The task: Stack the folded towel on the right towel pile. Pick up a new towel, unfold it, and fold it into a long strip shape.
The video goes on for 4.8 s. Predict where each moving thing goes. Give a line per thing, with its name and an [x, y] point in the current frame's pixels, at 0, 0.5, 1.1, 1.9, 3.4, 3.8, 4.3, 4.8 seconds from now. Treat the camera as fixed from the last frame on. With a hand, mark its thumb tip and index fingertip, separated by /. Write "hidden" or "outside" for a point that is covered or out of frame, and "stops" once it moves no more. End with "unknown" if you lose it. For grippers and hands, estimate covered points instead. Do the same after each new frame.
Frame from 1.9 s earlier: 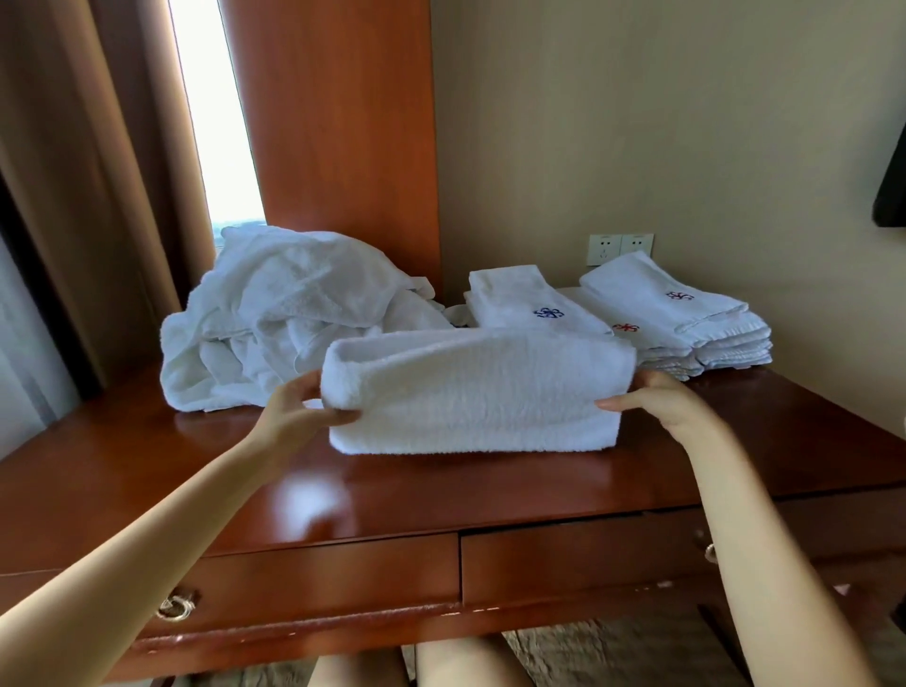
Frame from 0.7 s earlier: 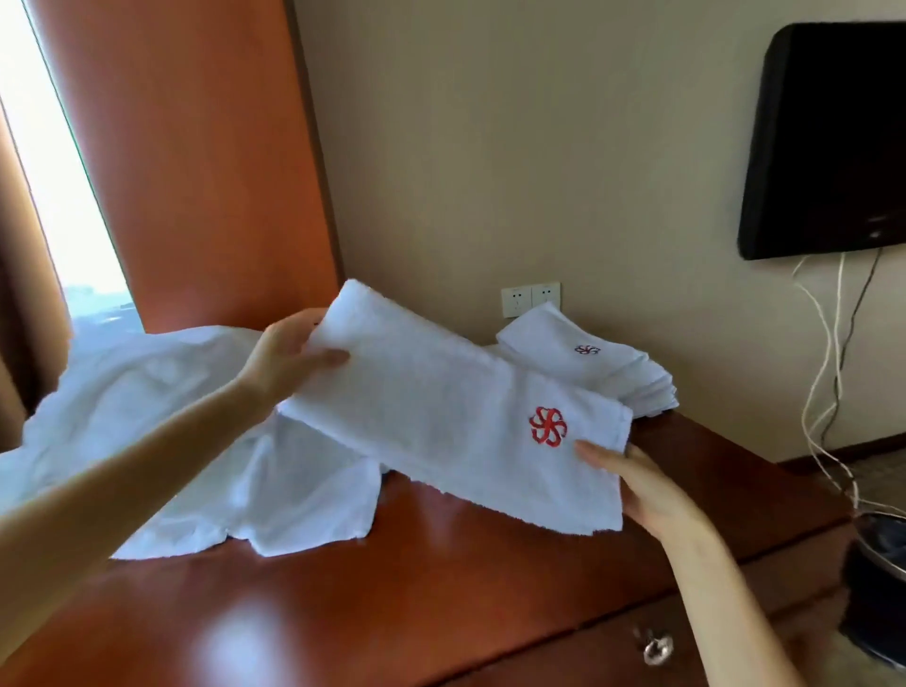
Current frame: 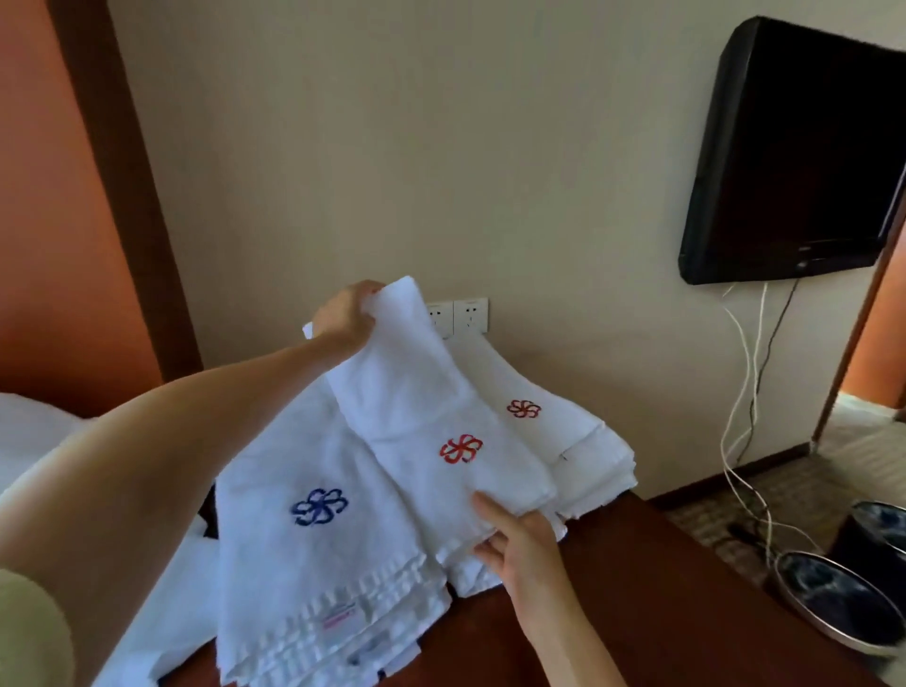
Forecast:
white towel with red flower logo: [432, 411] [451, 454] [451, 446] [443, 459] [386, 476] stops
left hand: [363, 314]/[380, 282] [479, 412]/[461, 382] [371, 387]/[358, 379] [456, 411]/[443, 389] outside outside outside outside
right hand: [467, 500]/[480, 474] [470, 504]/[491, 478] [474, 504]/[484, 489] [460, 514]/[462, 474] outside outside outside outside

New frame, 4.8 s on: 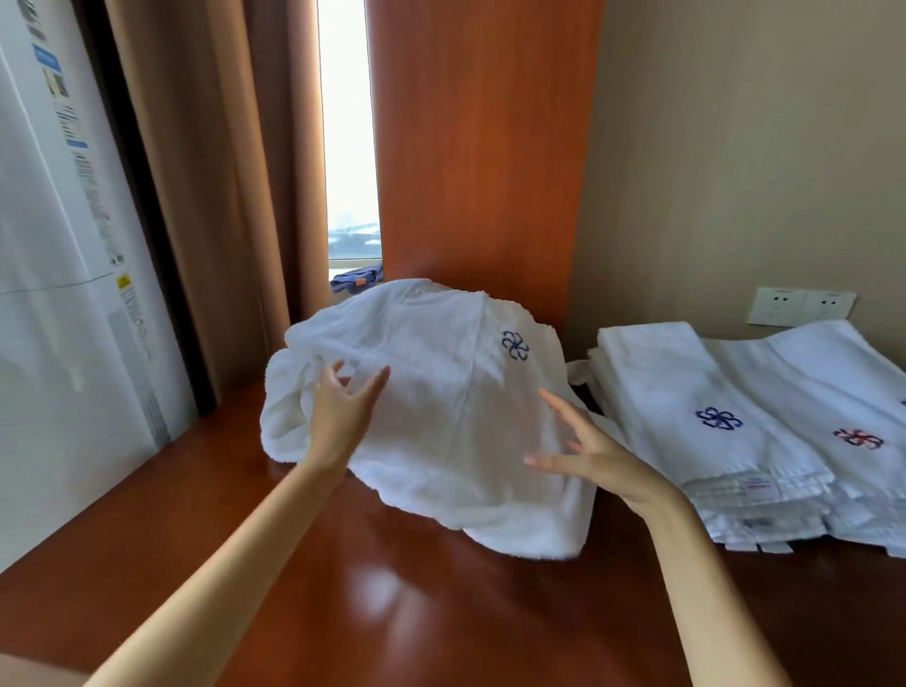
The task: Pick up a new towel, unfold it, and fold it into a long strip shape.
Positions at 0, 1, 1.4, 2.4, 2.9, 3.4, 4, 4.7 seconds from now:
white towel with blue flower logo: [453, 418] [523, 491] [516, 467] [756, 564] [684, 525] [376, 532] [353, 577] [378, 624]
left hand: [393, 370]/[346, 353] [467, 402]/[491, 354] [477, 366]/[494, 326] [561, 465]/[616, 413] unknown
right hand: [519, 464]/[531, 388] [454, 505]/[484, 451] [533, 457]/[521, 437] [882, 510]/[859, 517] [851, 468]/[890, 513] [593, 538]/[557, 470] [642, 574]/[625, 568] [678, 550]/[701, 576]

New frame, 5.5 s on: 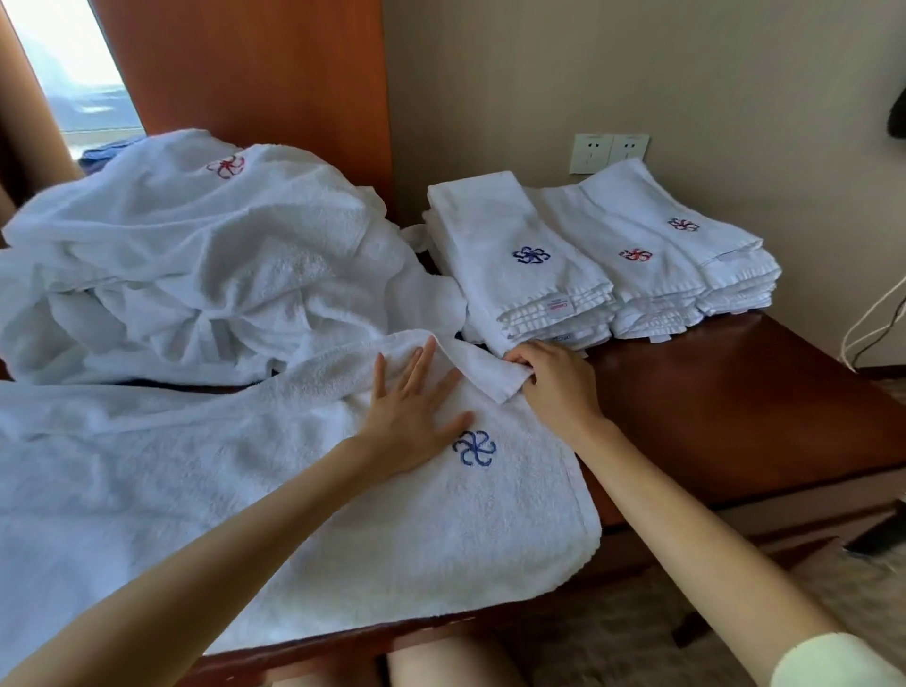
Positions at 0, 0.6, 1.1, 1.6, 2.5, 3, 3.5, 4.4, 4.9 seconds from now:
white towel with blue flower logo: [255, 503] [265, 489] [270, 489] [233, 515] [229, 520] [231, 518] [314, 502] [302, 510] [294, 527]
left hand: [468, 410]/[461, 358] [461, 374]/[436, 331] [417, 377]/[427, 361] [423, 464]/[456, 425] [400, 490]/[482, 456] [438, 480]/[504, 464] [239, 442]/[257, 406] [199, 442]/[188, 399] [62, 518]/[72, 465]
right hand: [530, 377]/[512, 360] [522, 347]/[516, 345] [516, 366]/[518, 363] [560, 449]/[528, 409] [575, 493]/[560, 425] [515, 432]/[502, 395] [533, 396]/[525, 363] [305, 440]/[295, 440] [292, 482]/[236, 441]

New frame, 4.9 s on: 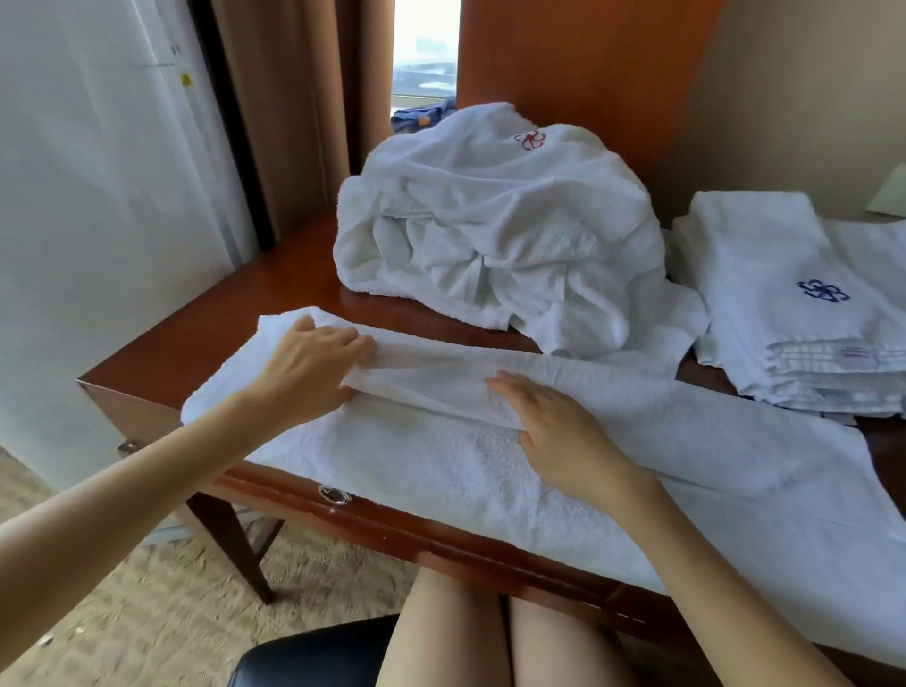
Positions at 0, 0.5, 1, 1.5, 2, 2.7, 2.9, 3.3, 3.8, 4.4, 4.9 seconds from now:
white towel with blue flower logo: [510, 460] [486, 443] [484, 436] [488, 434] [488, 432] [493, 435] [489, 436] [510, 444] [503, 444] [510, 449] [521, 451]
left hand: [360, 379]/[373, 344] [290, 282]/[304, 233] [233, 327]/[276, 298] [233, 348]/[274, 302] [319, 374]/[343, 330] [373, 348]/[374, 315] [444, 374]/[454, 335] [481, 386]/[496, 343] [699, 471]/[714, 421] [705, 477]/[710, 425] [726, 663]/[770, 569]
right hand: [520, 423]/[488, 371] [410, 376]/[376, 321] [400, 378]/[371, 341] [387, 398]/[363, 359] [375, 405]/[363, 357] [400, 364]/[390, 332] [443, 364]/[435, 324] [576, 415]/[590, 372] [769, 455]/[775, 413] [822, 500]/[816, 484] [844, 630]/[853, 592]

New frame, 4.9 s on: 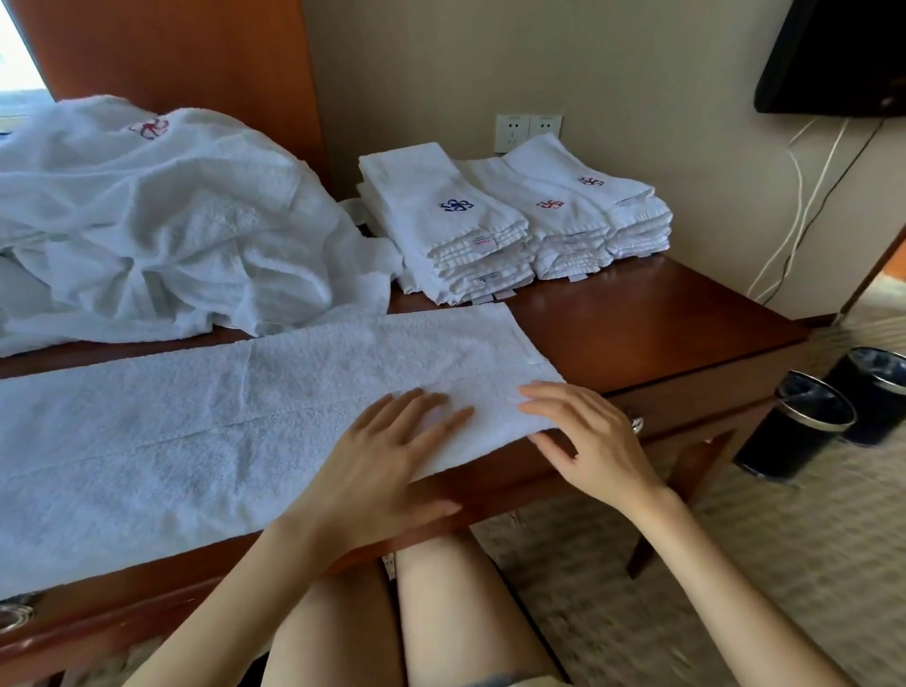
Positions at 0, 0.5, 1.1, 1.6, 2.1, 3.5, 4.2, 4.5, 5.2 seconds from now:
white towel with blue flower logo: [226, 432] [216, 414] [230, 389] [234, 382] [204, 398] [307, 374] [309, 374] [313, 374] [319, 368]
left hand: [460, 502]/[467, 414] [329, 425]/[358, 351] [290, 314]/[313, 295] [321, 318]/[328, 316] [313, 346]/[321, 318] outside [39, 432]/[9, 395] outside [202, 295]/[161, 235]
right hand: [529, 430]/[522, 400] [534, 339]/[515, 318] [496, 308]/[502, 324] [505, 306]/[521, 302] [399, 343]/[399, 315] [211, 348]/[224, 354] [118, 413]/[112, 383] [123, 413]/[119, 381] [186, 230]/[137, 289]

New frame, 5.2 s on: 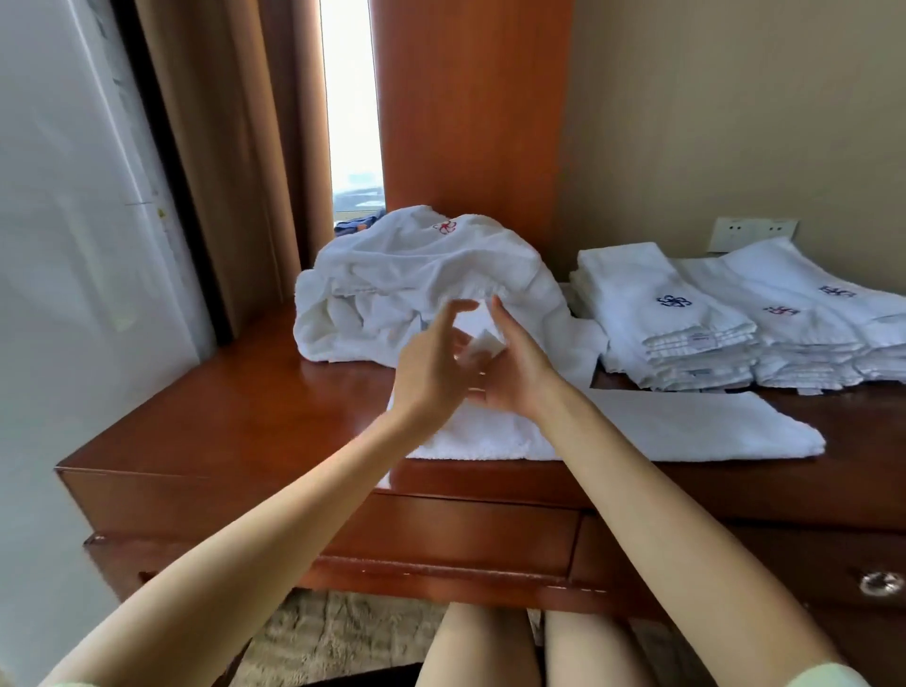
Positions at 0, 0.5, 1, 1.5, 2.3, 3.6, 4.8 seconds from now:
white towel with blue flower logo: [552, 418] [638, 412] [655, 416] [639, 424] [639, 430] [656, 422] [664, 418]
left hand: [488, 347]/[474, 304] [551, 432]/[554, 364] [541, 431]/[575, 389] [549, 449]/[580, 410] [566, 418]/[559, 385] [505, 396]/[509, 404] [581, 405]/[554, 398]
right hand: [485, 302]/[444, 336] [714, 370]/[706, 360] [764, 387]/[748, 378] [769, 404]/[780, 372] [699, 405]/[698, 389] [842, 429]/[807, 420] [767, 387]/[773, 368]

